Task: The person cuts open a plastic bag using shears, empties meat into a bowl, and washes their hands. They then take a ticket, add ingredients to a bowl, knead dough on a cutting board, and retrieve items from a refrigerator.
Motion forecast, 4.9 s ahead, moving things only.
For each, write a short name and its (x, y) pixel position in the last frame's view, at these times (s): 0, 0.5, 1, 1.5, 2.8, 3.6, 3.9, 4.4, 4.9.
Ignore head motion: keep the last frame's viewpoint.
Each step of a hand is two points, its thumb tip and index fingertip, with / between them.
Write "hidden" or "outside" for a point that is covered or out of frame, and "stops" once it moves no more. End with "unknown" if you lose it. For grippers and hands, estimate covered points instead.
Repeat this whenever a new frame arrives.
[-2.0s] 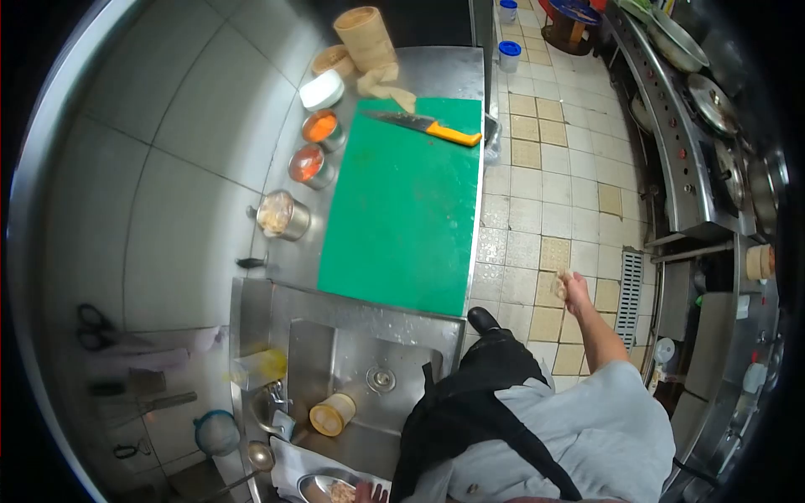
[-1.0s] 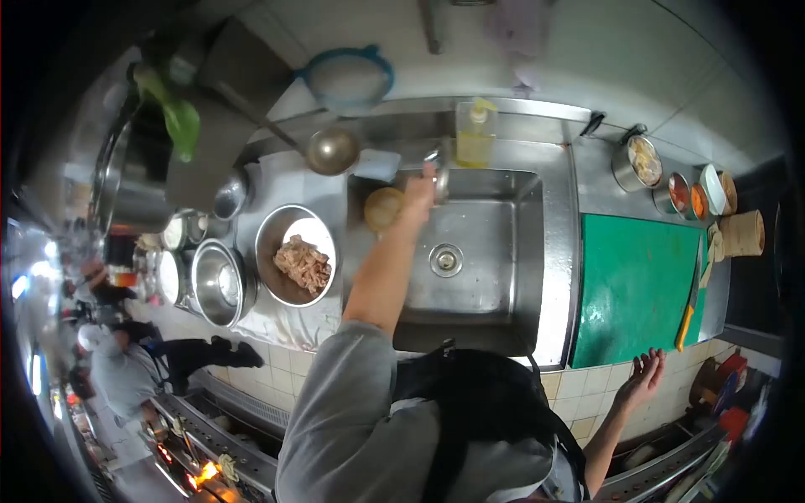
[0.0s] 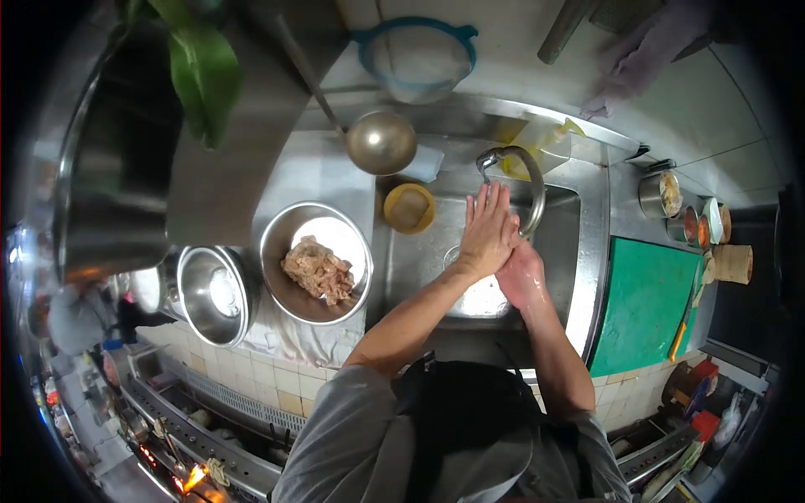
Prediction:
left hand: (514, 229)/(505, 194) (480, 207)/(484, 176) (463, 237)/(469, 210) (399, 484)/(390, 477) (253, 460)/(251, 453) (212, 412)/(211, 410) (127, 369)/(126, 366) (66, 309)/(63, 303) (56, 274)/(55, 254)
right hand: (519, 232)/(496, 220) (538, 284)/(528, 272) (556, 338)/(550, 327) (489, 373)/(479, 360) (228, 419)/(226, 409) (162, 386)/(162, 375) (159, 380)/(159, 369) (204, 356)/(211, 349) (210, 348)/(219, 343)

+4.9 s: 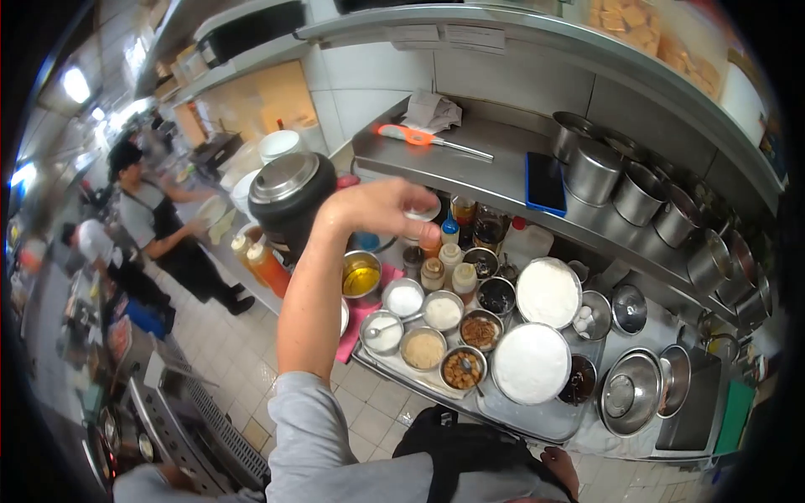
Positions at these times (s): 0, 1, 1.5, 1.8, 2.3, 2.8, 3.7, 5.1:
white paper ticket: (416, 34) (409, 49) (410, 48) (407, 44) (481, 37) hidden hidden hidden
left hand: (432, 228)/(429, 195) (389, 82)/(390, 59) (385, 84)/(388, 58) (396, 58)/(395, 42) (465, 57)/(464, 50) (408, 65)/(398, 55) (425, 103)/(421, 100) (623, 379)/(615, 369)
right hand: (542, 455)/(544, 451) (501, 461)/(506, 456) (500, 454)/(503, 449) (502, 451)/(507, 446) (501, 457)/(504, 454) (489, 480)/(494, 478) (487, 487)/(491, 486) outside

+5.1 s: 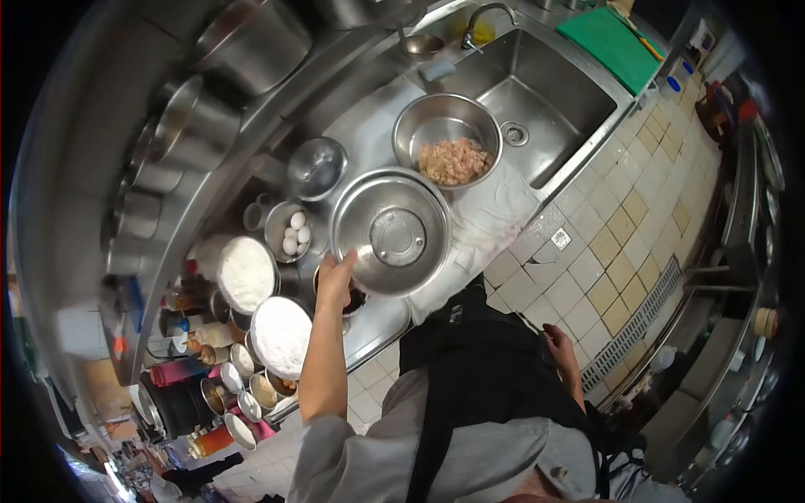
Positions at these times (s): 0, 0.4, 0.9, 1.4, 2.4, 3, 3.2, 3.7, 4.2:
steel bowl of raw meat: (447, 141) (447, 141) (440, 134) (441, 135) (445, 130) (445, 132) (429, 130) (387, 124) (387, 124)
stack of steel colanders: (390, 231) (371, 232) (278, 230) (389, 256) (350, 162) (377, 119) stops
small steel bowl: hidden hidden hidden hidden (367, 154) (367, 154) (367, 154) (323, 175) (350, 192)
left hand: (353, 249)/(345, 243) (322, 250)/(322, 253) (254, 274)/(251, 268) (366, 298)/(363, 297) (321, 204)/(308, 202) (366, 144)/(344, 150) (417, 231)/(402, 220) (381, 255)/(375, 244) (406, 246)/(392, 247)
right hand: (544, 333)/(545, 324) (562, 251)/(561, 245) (495, 146)/(498, 148) (488, 148)/(486, 150) (495, 155)/(494, 159) (514, 170)/(510, 173) (503, 173)/(499, 176) (507, 175)/(505, 174) (533, 176)/(529, 175)

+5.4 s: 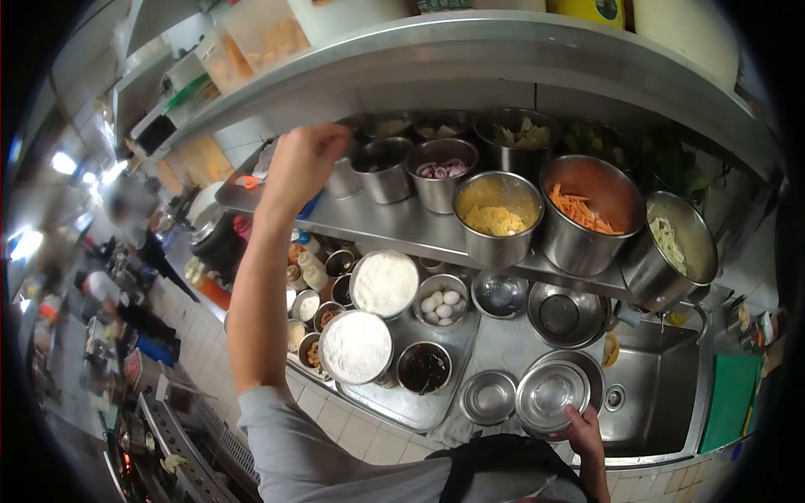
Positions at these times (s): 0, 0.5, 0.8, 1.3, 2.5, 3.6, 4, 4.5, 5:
small steel bowl: (553, 395) (548, 387) (543, 385) (530, 385) (534, 382) (495, 356) (497, 363) (503, 362) (516, 355)
left hand: (340, 139)/(345, 128) (383, 165)/(386, 160) (377, 150)/(380, 145) (390, 164)/(398, 157) (400, 148)/(401, 150) (490, 356)/(500, 347) (377, 158)/(376, 148) (435, 123)/(442, 108) (445, 136)/(460, 129)
right hand: (569, 406)/(563, 398) (564, 408)/(564, 396) (560, 406)/(559, 396) (552, 406)/(548, 399) (554, 403)/(551, 396) (519, 383)/(514, 374) (520, 387)/(515, 377) (522, 388)/(518, 380) (527, 387)/(525, 378)

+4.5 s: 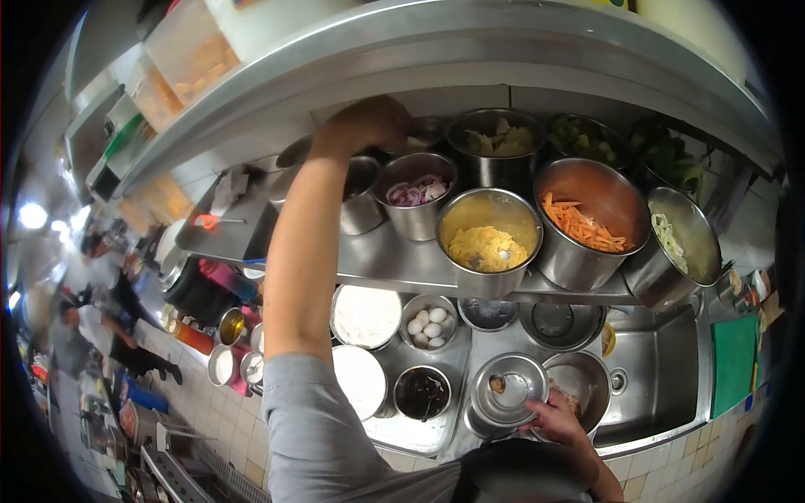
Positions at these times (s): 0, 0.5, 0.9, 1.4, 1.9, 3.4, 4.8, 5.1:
small steel bowl: (509, 390) (518, 385) (519, 383) (513, 395) (540, 401) (696, 457) (750, 399) (741, 383)
small steel bowl: (482, 416) (482, 416) (482, 416) (482, 416) (482, 416) (602, 430) (748, 351) (748, 351)
brown food pieces: (497, 384) (507, 377) (507, 376) (499, 388) (526, 393) (698, 446) (754, 390) (748, 373)
pale triangular food slice: hidden hidden (428, 128) (488, 400) (539, 404) (693, 458) (747, 399) (737, 384)
left hand: (401, 137)/(407, 119) (413, 149)/(429, 139) (428, 137)/(429, 130) (494, 409)/(495, 390) (455, 440)/(453, 435) (583, 449)/(578, 436) (749, 395)/(745, 390) (739, 380)/(736, 373)
right hand: (529, 403)/(523, 394) (534, 400)/(530, 391) (535, 398)/(530, 390) (531, 407)/(525, 398) (556, 418)/(552, 408) (696, 471)/(694, 465) unknown

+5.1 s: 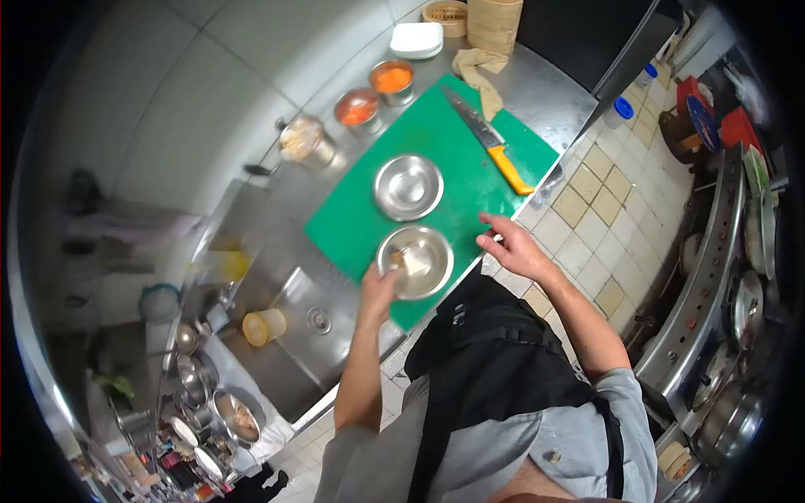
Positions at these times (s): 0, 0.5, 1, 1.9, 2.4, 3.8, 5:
yellow-handled knife: (491, 141) (486, 137) (578, 197) (586, 97) (602, 107) (656, 206) (583, 125)
beige cloth: (478, 73) (478, 73) (484, 73) (610, 123) (630, 137) (448, 90) (562, 150)
brown food pieces: (398, 257) (391, 242) stops
left hand: (395, 270)/(390, 255) (384, 106)/(368, 88) (494, 78)/(483, 54) (626, 122)/(616, 111) (655, 145)/(645, 136) (464, 104)/(449, 84) (544, 144)/(544, 126)
right hand: (480, 241)/(479, 219) (510, 176)/(510, 149) (570, 238)/(577, 224) (625, 172)/(620, 153) (640, 180)/(632, 165) (669, 252)/(667, 248) (612, 170)/(606, 165)

